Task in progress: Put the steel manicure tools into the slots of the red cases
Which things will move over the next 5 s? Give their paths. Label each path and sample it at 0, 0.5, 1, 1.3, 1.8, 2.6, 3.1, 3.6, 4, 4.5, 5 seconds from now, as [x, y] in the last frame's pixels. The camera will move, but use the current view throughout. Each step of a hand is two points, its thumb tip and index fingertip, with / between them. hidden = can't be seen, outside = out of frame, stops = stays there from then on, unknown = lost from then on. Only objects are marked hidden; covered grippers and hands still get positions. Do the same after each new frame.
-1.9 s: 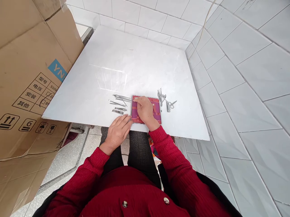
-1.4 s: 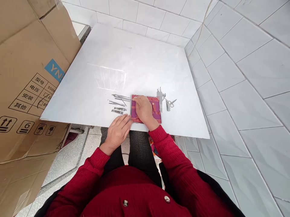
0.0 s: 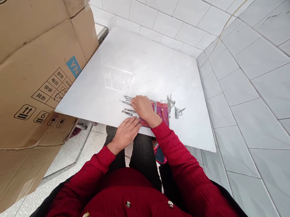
flat steel manicure tool: [127, 103] [127, 103] [127, 103] [128, 104] [134, 97] [143, 104] [143, 104] [143, 105] [143, 106] hidden hidden
right hand: [132, 102]/[133, 105] [132, 103]/[134, 109] [133, 104]/[133, 109] [132, 103]/[131, 106] [137, 102]/[137, 102] [146, 102]/[145, 94] [149, 100]/[143, 98] [149, 102]/[142, 101] [148, 103]/[142, 101] [132, 103]/[131, 107] [128, 100]/[127, 104]

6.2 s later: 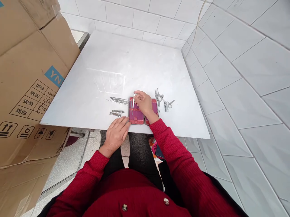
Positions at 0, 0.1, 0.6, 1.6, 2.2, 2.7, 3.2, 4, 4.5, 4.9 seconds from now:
steel cuticle pusher: [134, 102] [134, 103] [132, 105] [132, 106] [132, 108] [132, 108] [133, 109] hidden hidden [132, 109]
right hand: [134, 96]/[133, 94] [134, 97]/[132, 95] [137, 98]/[131, 98] [136, 100]/[129, 101] [136, 100]/[130, 101] [136, 100]/[130, 102] [136, 100]/[130, 102] [126, 103]/[120, 104] [127, 102]/[120, 102] [143, 97]/[138, 97]

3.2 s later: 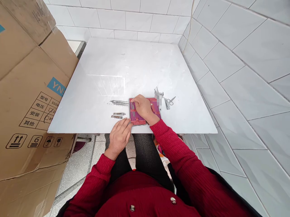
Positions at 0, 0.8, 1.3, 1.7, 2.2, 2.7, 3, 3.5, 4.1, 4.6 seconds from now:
right hand: [136, 101]/[130, 103] [126, 105]/[120, 106] [127, 104]/[120, 104] [143, 97]/[138, 98] [143, 98]/[137, 99] [143, 98]/[137, 99] [142, 99]/[137, 100] [143, 99]/[137, 99] [143, 98]/[137, 99] [123, 103]/[124, 108]

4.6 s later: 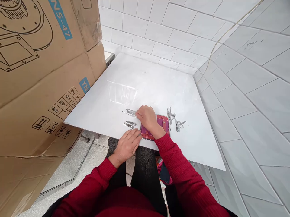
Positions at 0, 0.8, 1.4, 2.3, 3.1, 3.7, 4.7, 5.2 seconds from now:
flat steel nail file: [132, 110] [132, 110] [132, 110] [137, 108] [146, 114] [146, 118] [146, 119] [146, 120]
right hand: [137, 113]/[137, 118] [135, 111]/[135, 115] [135, 112]/[135, 116] [139, 110]/[138, 113] [148, 113]/[147, 109] [152, 114]/[146, 114] [151, 116]/[145, 117] [152, 117]/[146, 117]

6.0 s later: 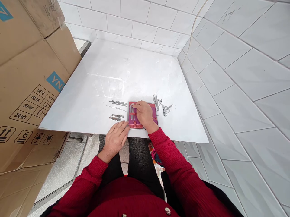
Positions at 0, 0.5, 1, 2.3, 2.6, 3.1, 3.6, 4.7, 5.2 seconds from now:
thin steel ear pick: [114, 107] [114, 107] [114, 107] [112, 108] [127, 101] [135, 107] [134, 110] hidden [134, 112]
thin steel needle tool: [121, 109] [121, 109] [121, 109] [121, 109] [121, 109] [121, 109] [121, 109] [115, 112] [134, 108]
right hand: [137, 108]/[131, 108] [137, 108]/[131, 108] [138, 107]/[132, 108] [117, 108]/[116, 110] [129, 105]/[127, 101] [136, 106]/[133, 99] [136, 104]/[133, 106] [119, 111]/[118, 112] [135, 105]/[133, 100]

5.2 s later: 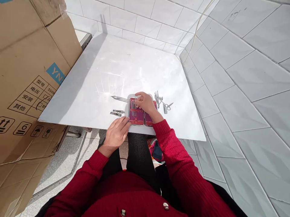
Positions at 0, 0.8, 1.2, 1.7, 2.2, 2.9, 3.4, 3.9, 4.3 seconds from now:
steel cuticle knife: [121, 99] [121, 99] [121, 99] [121, 99] [121, 99] [121, 99] [119, 101] [137, 97] [138, 101]
right hand: [136, 102]/[134, 97] [139, 103]/[136, 96] [139, 104]/[135, 100] [139, 104]/[135, 102] [130, 102]/[129, 105] [125, 101]/[124, 105] [123, 102]/[121, 105] [137, 99]/[136, 96] [139, 101]/[138, 93]

